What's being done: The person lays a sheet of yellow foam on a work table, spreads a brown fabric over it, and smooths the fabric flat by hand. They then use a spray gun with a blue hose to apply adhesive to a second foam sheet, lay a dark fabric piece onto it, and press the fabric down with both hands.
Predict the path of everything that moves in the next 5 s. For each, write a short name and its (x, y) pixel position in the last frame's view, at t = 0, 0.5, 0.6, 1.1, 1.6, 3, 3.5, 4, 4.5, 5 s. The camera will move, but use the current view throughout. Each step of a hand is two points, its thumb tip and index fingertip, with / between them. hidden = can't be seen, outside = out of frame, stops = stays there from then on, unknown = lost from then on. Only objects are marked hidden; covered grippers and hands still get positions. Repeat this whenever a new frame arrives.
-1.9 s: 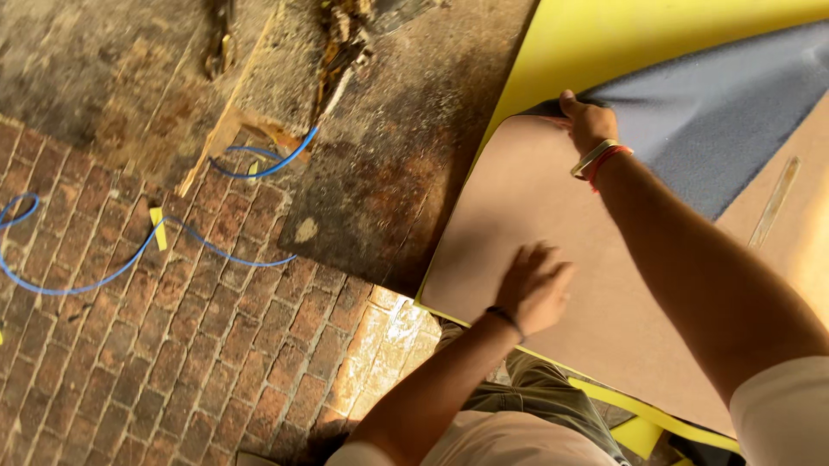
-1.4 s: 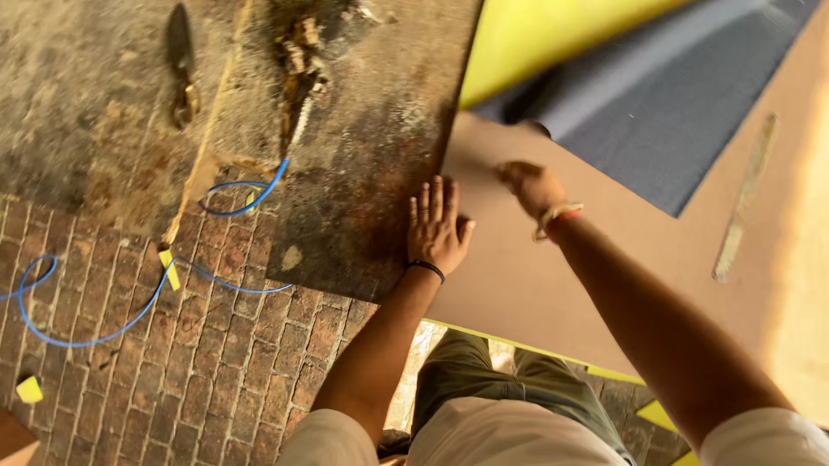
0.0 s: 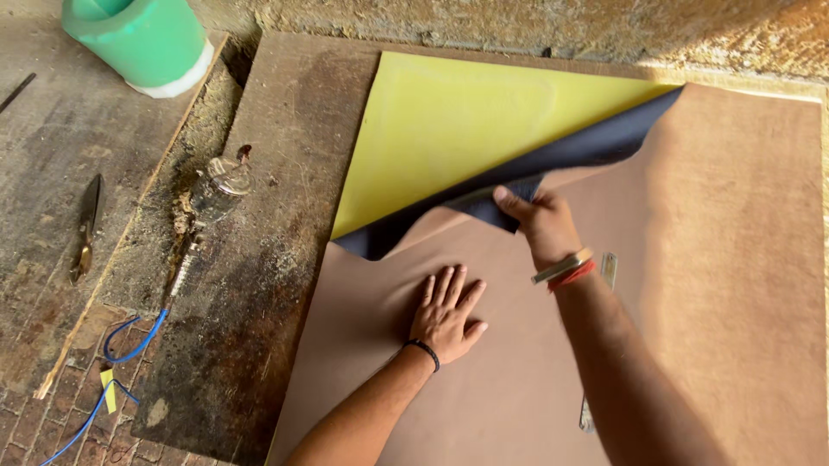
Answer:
brown fabric sheet with dark blue backing: (583, 291) (551, 240) (553, 234) (524, 200) (577, 270) stops
left hand: (482, 323)/(477, 276) (442, 215)/(425, 176) (455, 217)/(442, 176) (455, 134)/(459, 103) (442, 100)/(437, 64) (405, 239)/(394, 203) (378, 374)/(373, 335) (354, 445)/(354, 402) (449, 355)/(452, 309) (491, 164)/(479, 125)
right hand: (499, 193)/(495, 197) (420, 98)/(423, 103) (407, 99)/(412, 105) (420, 107)/(428, 106) (490, 103)/(514, 70) (406, 257)/(406, 215) (372, 406)/(376, 355) (402, 464)/(428, 419) (493, 360)/(525, 323) (537, 147)/(565, 115)

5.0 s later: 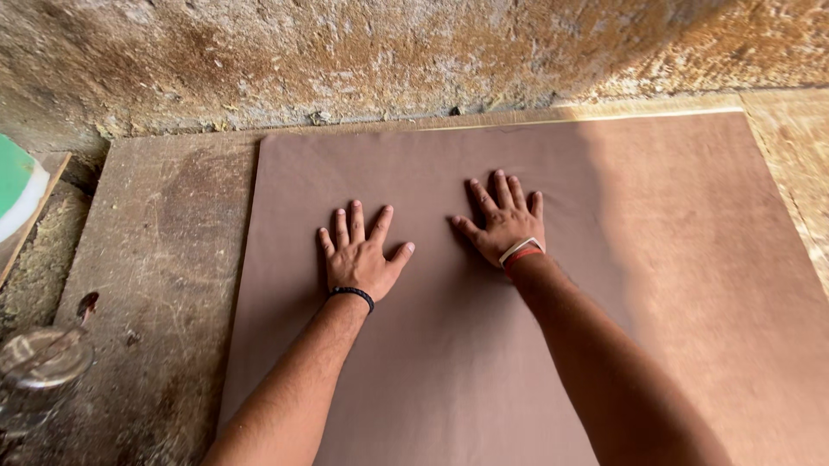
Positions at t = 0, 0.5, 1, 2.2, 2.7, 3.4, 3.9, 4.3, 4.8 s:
flat metal ruler blade: (608, 366) (608, 366) (608, 366) (608, 366) (556, 326) outside outside outside outside
left hand: (408, 248)/(385, 207) (335, 157)/(300, 129) (365, 297)/(340, 254) outside outside outside outside outside outside
right hand: (455, 220)/(475, 178) (454, 156)/(473, 120) (396, 271)/(396, 230) outside (568, 461)/(590, 434) outside outside outside outside

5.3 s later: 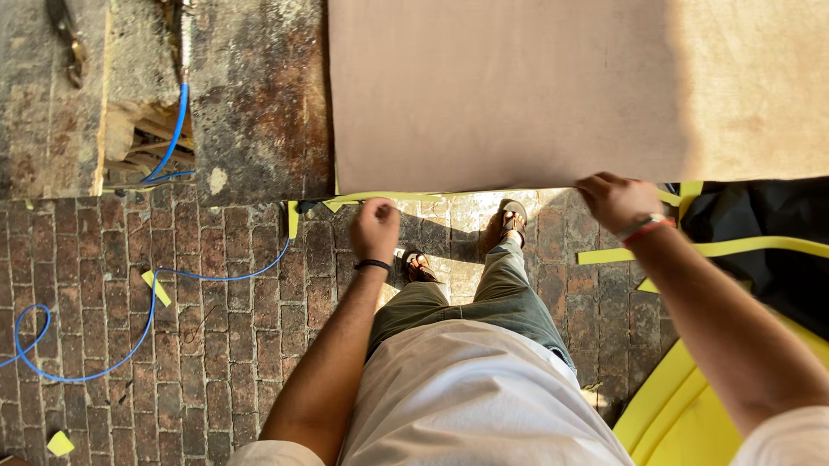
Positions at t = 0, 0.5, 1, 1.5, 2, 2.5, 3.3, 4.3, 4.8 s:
flat metal ruler blade: (525, 188) (527, 190) (571, 187) (632, 217) (371, 149) (337, 178) (337, 157) (486, 290) (661, 348)
thin yellow foam trimming: (402, 197) (470, 198) (487, 200) (451, 222) (354, 191) (371, 198) (379, 211) (488, 278) (606, 287)
left hand: (393, 204)/(392, 203) (456, 201)/(456, 203) (463, 209)/(462, 206) (428, 227)/(427, 219) (343, 185)/(345, 186) (370, 200)/(372, 205) (374, 207)/(377, 211) (473, 275)/(472, 278) (603, 300)/(594, 301)
right hand: (570, 189)/(571, 182) (581, 194)/(581, 187) (631, 192)/(632, 185) (699, 210)/(698, 215) (422, 223)/(422, 219) (367, 233)/(378, 221) (372, 238)/(379, 224) (445, 355)/(454, 346) (572, 385)/(585, 379)

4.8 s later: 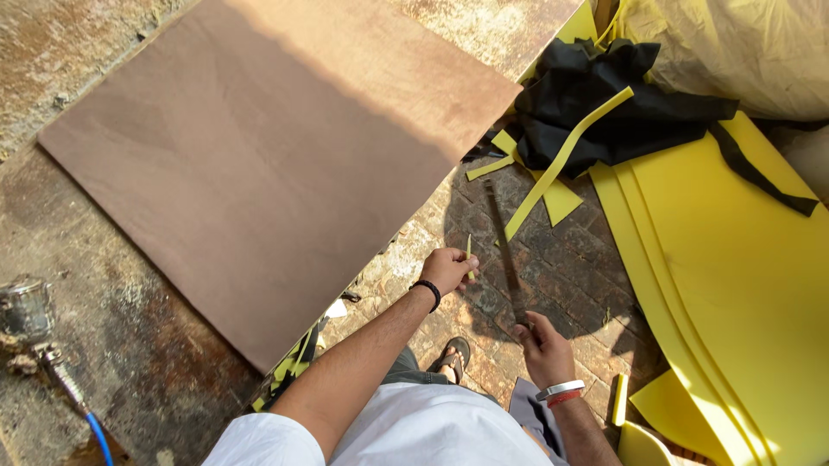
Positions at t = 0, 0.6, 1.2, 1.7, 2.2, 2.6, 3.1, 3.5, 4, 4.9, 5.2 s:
brown fabric sheet with dark blue backing: (278, 155) (278, 155) (267, 168) (257, 192) (229, 222) (237, 210) (214, 185) stops
flat metal ruler blade: (505, 256) (569, 112) (518, 25) (420, 35) (310, 91) (256, 145) (169, 152) (173, 222) stops
glue-crusted spray gun: (29, 330) (29, 330) (29, 330) (29, 330) (29, 330) (29, 330) (29, 330) (29, 330) (49, 321) (194, 4) outside
blue air hose: (101, 443) (101, 443) (101, 443) (101, 443) (101, 443) (101, 443) (101, 443) (101, 443) outside (171, 285) (232, 204)
thin yellow foam trimming: (469, 252) (487, 157) hidden hidden hidden hidden hidden hidden hidden hidden hidden
left hand: (474, 261)/(475, 267) (490, 154)/(491, 147) (496, 130)/(494, 112) (292, 198)/(288, 209) (246, 369)/(252, 371) (204, 386)/(213, 381) (277, 271)/(273, 266) (263, 294)/(262, 293) (114, 345)/(95, 355) (220, 261)/(218, 265) (245, 215)/(242, 234)
right hand: (518, 329)/(524, 316) (563, 196)/(568, 193) (537, 85)/(536, 91) (448, 73)/(450, 80) (354, 120)/(356, 126) (307, 170)/(311, 176) (232, 191)/(238, 194) (227, 243)/(234, 244) (217, 295)/(222, 288) (210, 76)/(216, 47) outside

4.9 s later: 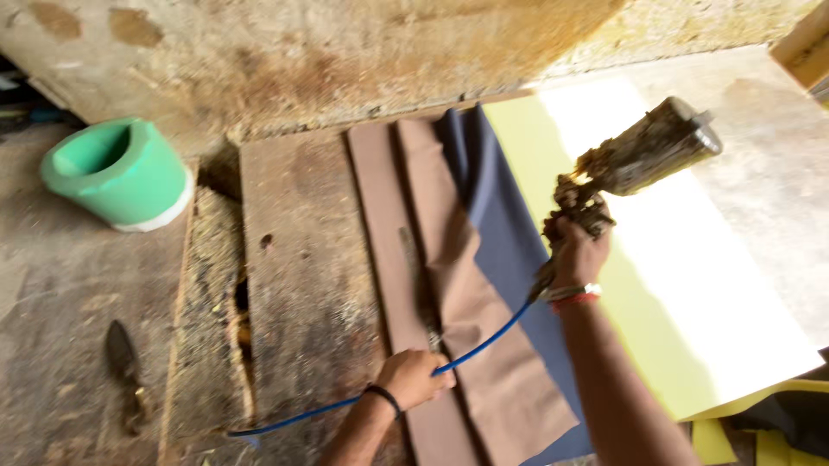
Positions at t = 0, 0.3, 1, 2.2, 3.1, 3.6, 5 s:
glue-crusted spray gun: (615, 175) (672, 122) (635, 71) outside outside (771, 304) (792, 202)
blue air hose: (414, 379) (499, 330) (516, 298) (592, 319) (535, 411) (491, 376) (533, 351)
left hand: (453, 374)/(445, 372) (491, 338)/(473, 349) (499, 309)/(485, 327) (588, 317)/(577, 319) (593, 448)/(587, 430) (527, 388)/(519, 375) (546, 349)/(538, 344)
right hand: (562, 219)/(583, 198) (631, 157)/(632, 157) (607, 106)/(608, 109) (782, 231)/(779, 234) outside (711, 340)/(709, 321) (737, 252)/(740, 234)

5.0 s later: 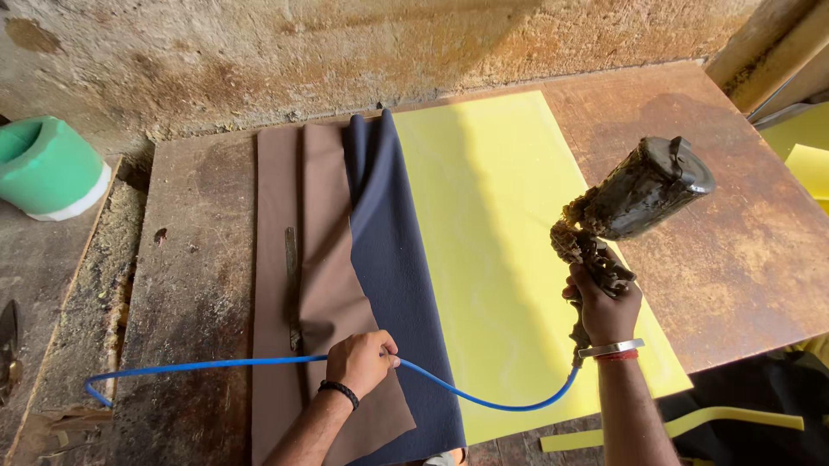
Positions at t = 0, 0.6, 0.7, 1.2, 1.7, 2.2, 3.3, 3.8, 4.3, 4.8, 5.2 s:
glue-crusted spray gun: (611, 220) (727, 399) (703, 395) (679, 193) (755, 344) outside (64, 280) (78, 291) (84, 297) (101, 308) (101, 308)
blue air hose: (363, 359) (411, 379) (410, 386) (392, 352) (399, 397) outside outside outside outside outside outside
left hand: (398, 358)/(392, 353) (451, 396)/(447, 383) (450, 401)/(445, 389) (409, 355)/(402, 351) (429, 407)/(423, 394) outside outside outside outside (191, 449)/(203, 433) (317, 456)/(324, 436)
right hand: (579, 270)/(588, 251) (671, 424)/(679, 417) (659, 422)/(663, 417) (626, 235)/(631, 228) (689, 366)/(706, 355) outside/(581, 460) (113, 316)/(145, 299) (132, 320)/(162, 297) (156, 330)/(192, 308) (409, 418)/(430, 407) (409, 395)/(424, 381)

